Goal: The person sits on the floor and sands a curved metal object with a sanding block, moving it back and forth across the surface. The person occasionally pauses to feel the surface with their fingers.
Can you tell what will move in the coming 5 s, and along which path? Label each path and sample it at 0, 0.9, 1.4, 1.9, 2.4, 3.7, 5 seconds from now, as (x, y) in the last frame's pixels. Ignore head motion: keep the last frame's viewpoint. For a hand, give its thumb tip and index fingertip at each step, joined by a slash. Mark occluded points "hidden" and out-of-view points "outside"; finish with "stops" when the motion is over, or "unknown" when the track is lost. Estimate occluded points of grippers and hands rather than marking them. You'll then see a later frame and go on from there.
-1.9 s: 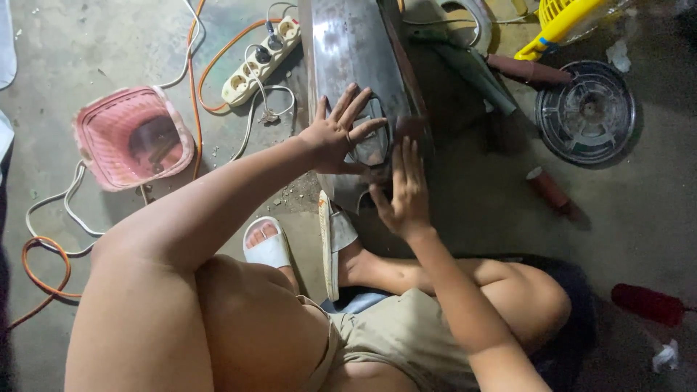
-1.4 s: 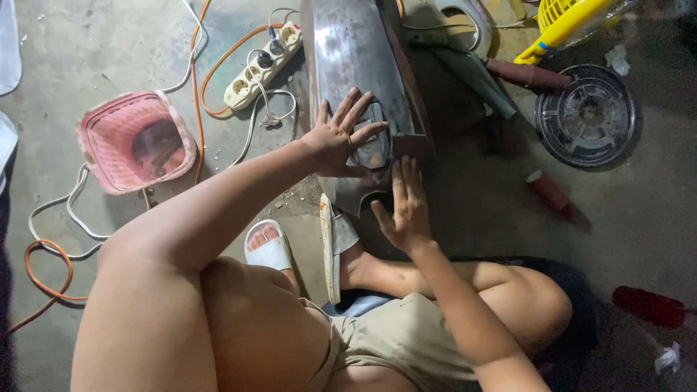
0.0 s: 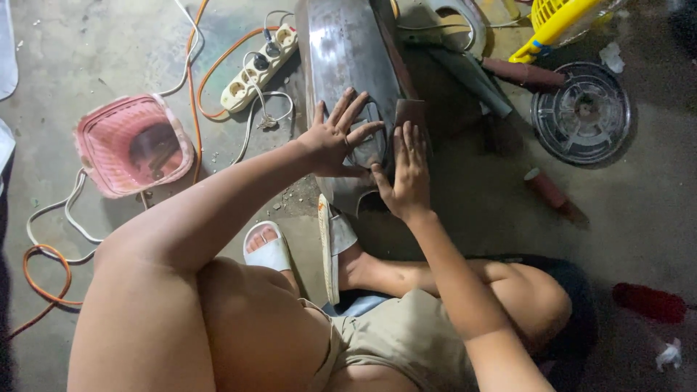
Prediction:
reddish-brown sandpaper piece: (411, 118) (413, 128) (406, 148) (406, 140) (407, 116) (409, 117) (417, 117)
right hand: (371, 168)/(396, 129) (372, 176)/(399, 138) (365, 199)/(391, 159) (368, 189)/(391, 151) (368, 167)/(393, 127) (371, 168)/(395, 128) (382, 164)/(405, 126)

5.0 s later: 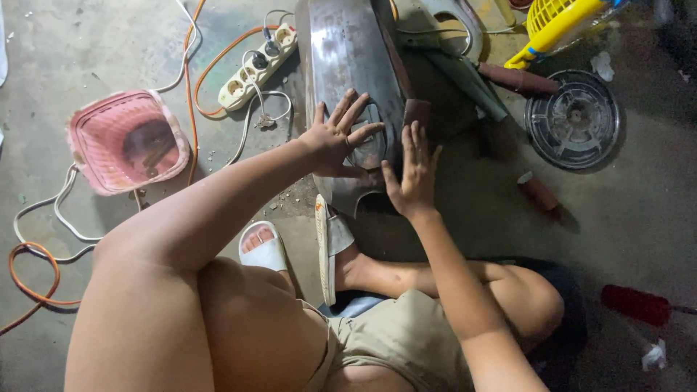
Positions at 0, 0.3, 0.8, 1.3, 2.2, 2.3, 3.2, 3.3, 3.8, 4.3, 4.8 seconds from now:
reddish-brown sandpaper piece: (416, 118) (409, 143) (410, 124) (410, 116) (412, 121) (406, 134) (401, 149) (403, 136) (408, 118) (408, 123) (404, 144)
right hand: (381, 164)/(404, 127) (373, 191)/(393, 153) (373, 174)/(394, 136) (374, 164)/(397, 127) (374, 170)/(398, 132) (363, 183)/(392, 144) (360, 198)/(385, 159) (369, 185)/(389, 147) (373, 166)/(396, 129) (368, 173)/(393, 136) (364, 191)/(388, 154)

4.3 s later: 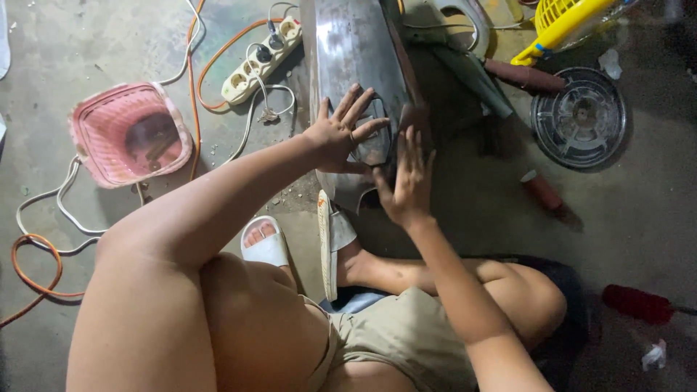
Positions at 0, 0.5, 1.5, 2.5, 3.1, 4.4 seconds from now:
reddish-brown sandpaper piece: (414, 122) (409, 143) (410, 116) (413, 132) (409, 120) (409, 108)
right hand: (373, 171)/(399, 134) (368, 190)/(393, 153) (373, 166)/(395, 126) (372, 186)/(395, 146) (371, 173)/(395, 132) (372, 162)/(394, 121)

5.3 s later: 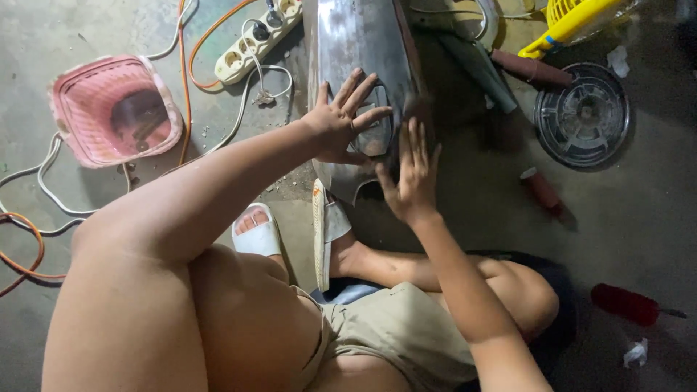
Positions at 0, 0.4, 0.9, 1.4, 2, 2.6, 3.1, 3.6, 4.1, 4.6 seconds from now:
reddish-brown sandpaper piece: (416, 115) (420, 100) (418, 66) (432, 151) (434, 157) (435, 156) (429, 156) (427, 158) stops
right hand: (376, 167)/(403, 126) (381, 155)/(406, 113) (422, 89)/(407, 63) (428, 183)/(424, 163) (412, 179)/(425, 161) (416, 190)/(424, 161) (423, 186)/(422, 158) (420, 185)/(423, 168) (418, 187)/(420, 176) (414, 187)/(416, 174)

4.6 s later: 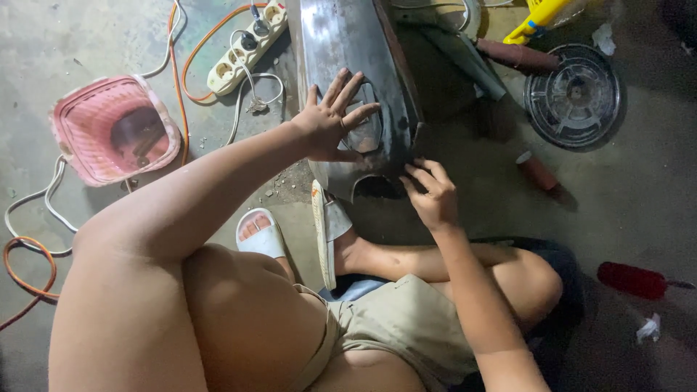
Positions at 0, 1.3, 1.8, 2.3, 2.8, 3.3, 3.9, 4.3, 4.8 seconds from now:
reddish-brown sandpaper piece: (416, 152) (440, 131) (436, 125) (429, 125) (411, 124) (393, 136) (392, 118) (396, 112) (405, 143)
left hand: (356, 157)/(375, 103) (415, 145)/(419, 148) (419, 142)/(420, 135) (412, 138)/(408, 130) (393, 152)/(397, 143) (392, 145)/(394, 130) (372, 143)/(363, 83) (375, 153)/(364, 81) (371, 143)/(368, 72)
right hand: (407, 179)/(407, 166) (463, 105)/(471, 85) (447, 115)/(468, 90) (437, 117)/(468, 98) (393, 133)/(413, 107) (382, 164)/(387, 119) (384, 147)/(378, 122) (385, 138)/(382, 116) (399, 167)/(392, 145)

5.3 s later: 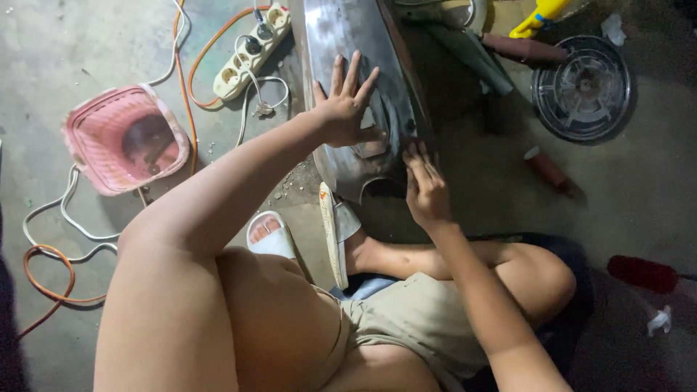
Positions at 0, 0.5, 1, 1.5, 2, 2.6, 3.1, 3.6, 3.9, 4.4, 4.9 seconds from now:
reddish-brown sandpaper piece: (415, 152) (407, 127) (401, 101) (399, 100) (404, 115) (410, 150) (408, 153) (407, 145) (403, 121) (404, 136) (406, 145)
right hand: (409, 171)/(404, 156) (401, 147)/(394, 134) (393, 120)/(386, 108) (390, 122)/(385, 102) (395, 136)/(389, 122) (401, 174)/(396, 155) (401, 173)/(395, 156) (399, 167)/(394, 148) (392, 147)/(390, 120) (393, 165)/(391, 136) (396, 172)/(396, 145)

